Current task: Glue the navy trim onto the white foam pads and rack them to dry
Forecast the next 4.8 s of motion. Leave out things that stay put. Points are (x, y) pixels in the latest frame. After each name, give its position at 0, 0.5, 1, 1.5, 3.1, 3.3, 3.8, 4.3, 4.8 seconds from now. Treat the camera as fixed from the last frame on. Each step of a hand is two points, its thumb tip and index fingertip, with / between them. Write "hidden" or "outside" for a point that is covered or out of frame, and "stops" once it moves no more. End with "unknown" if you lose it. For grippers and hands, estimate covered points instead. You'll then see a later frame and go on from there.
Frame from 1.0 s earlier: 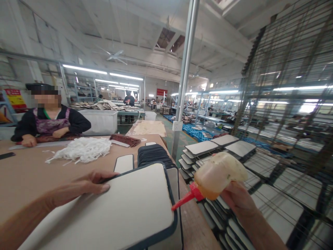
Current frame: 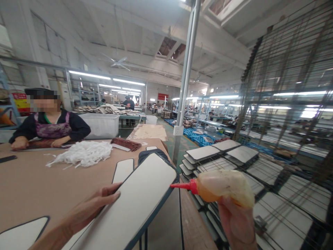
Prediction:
glue squeeze bottle with red nozzle: (221, 187) (215, 188) (210, 193) (209, 199) (215, 237) (249, 191) (296, 190) outside outside
white foam pad with navy trim: (127, 208) (132, 208) (131, 210) (128, 210) (137, 185) (154, 188) (218, 206) (262, 222) (258, 207)
left hand: (121, 194)/(130, 184) (124, 194)/(132, 185) (126, 191)/(133, 184) (129, 185)/(134, 182) (137, 161)/(138, 162) (155, 163)/(153, 162) (214, 185)/(208, 176) (258, 203)/(242, 189) (254, 193)/(244, 183)
right hand: (223, 188)/(228, 179) (217, 190)/(225, 173) (212, 195)/(217, 183) (210, 202)/(216, 181) (227, 237)/(225, 211) (255, 198)/(253, 178) (304, 197)/(313, 184) outside outside

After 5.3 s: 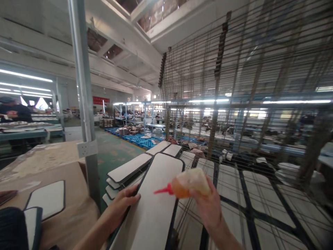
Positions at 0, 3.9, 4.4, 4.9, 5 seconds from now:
glue squeeze bottle with red nozzle: (189, 184) hidden hidden (158, 229) (141, 236)
white foam pad with navy trim: (151, 207) (185, 157) stops
left hand: (145, 196)/(148, 186) (182, 160)/(181, 160) (183, 163)/(182, 163) unknown

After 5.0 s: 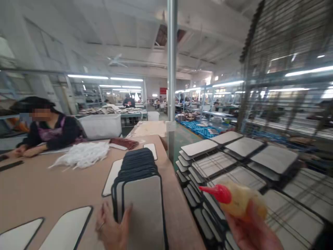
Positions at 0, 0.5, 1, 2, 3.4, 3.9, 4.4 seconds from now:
glue squeeze bottle with red nozzle: (241, 201) (190, 179) (197, 169) (204, 181) (213, 192) (212, 191) (217, 197)
white foam pad with navy trim: (144, 214) (144, 213) (141, 218) hidden hidden (83, 235) (94, 238)
left hand: (127, 205)/(106, 203) (131, 218)/(127, 211) (121, 222)/(124, 207) unknown
right hand: (252, 202)/(242, 193) (192, 176)/(196, 172) (203, 166)/(202, 154) (208, 179)/(203, 170) (213, 195)/(218, 181) (215, 197)/(212, 172) (214, 205)/(216, 179)

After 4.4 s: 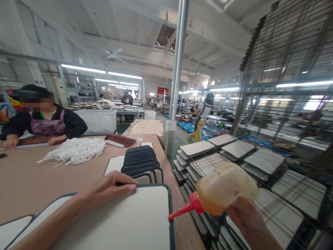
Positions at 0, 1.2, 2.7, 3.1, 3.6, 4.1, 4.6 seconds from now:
glue squeeze bottle with red nozzle: (224, 189) (225, 191) (216, 184) (214, 188) (218, 195) (230, 203) (238, 211)
white foam pad with navy trim: (109, 226) hidden (138, 202) (136, 207) (139, 206) (145, 206) (148, 201)
right hand: (222, 195)/(222, 173) (223, 195)/(221, 180) (217, 187)/(224, 167) (215, 193)/(218, 172) (219, 200)/(220, 187) (227, 211)/(226, 179) (232, 218)/(231, 191)

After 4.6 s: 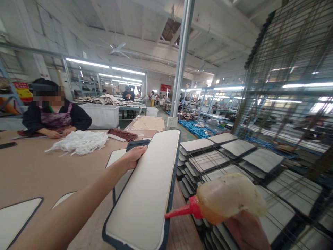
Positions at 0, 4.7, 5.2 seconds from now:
glue squeeze bottle with red nozzle: (228, 199) (293, 181) (322, 204)
right hand: (223, 204)/(224, 182) (291, 187)/(293, 161) (318, 209)/(312, 171)

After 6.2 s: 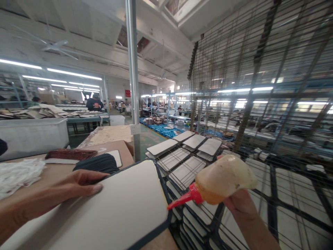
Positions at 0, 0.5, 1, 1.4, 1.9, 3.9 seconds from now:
glue squeeze bottle with red nozzle: (223, 180) (232, 182) (234, 186) (233, 188) (228, 189) (204, 212)
white foam pad with navy trim: (104, 214) (117, 206) (134, 202) (141, 200) (145, 196) (146, 181)
left hand: (101, 186)/(110, 176) (110, 189)/(122, 180) (121, 190)/(124, 184) (133, 184)/(138, 178) (142, 178)/(146, 176) (146, 156)/(145, 160)
right hand: (218, 187)/(219, 158) (229, 186)/(238, 167) (232, 188)/(242, 174) (233, 192)/(245, 176) (227, 192)/(237, 175) (207, 209)/(206, 195)

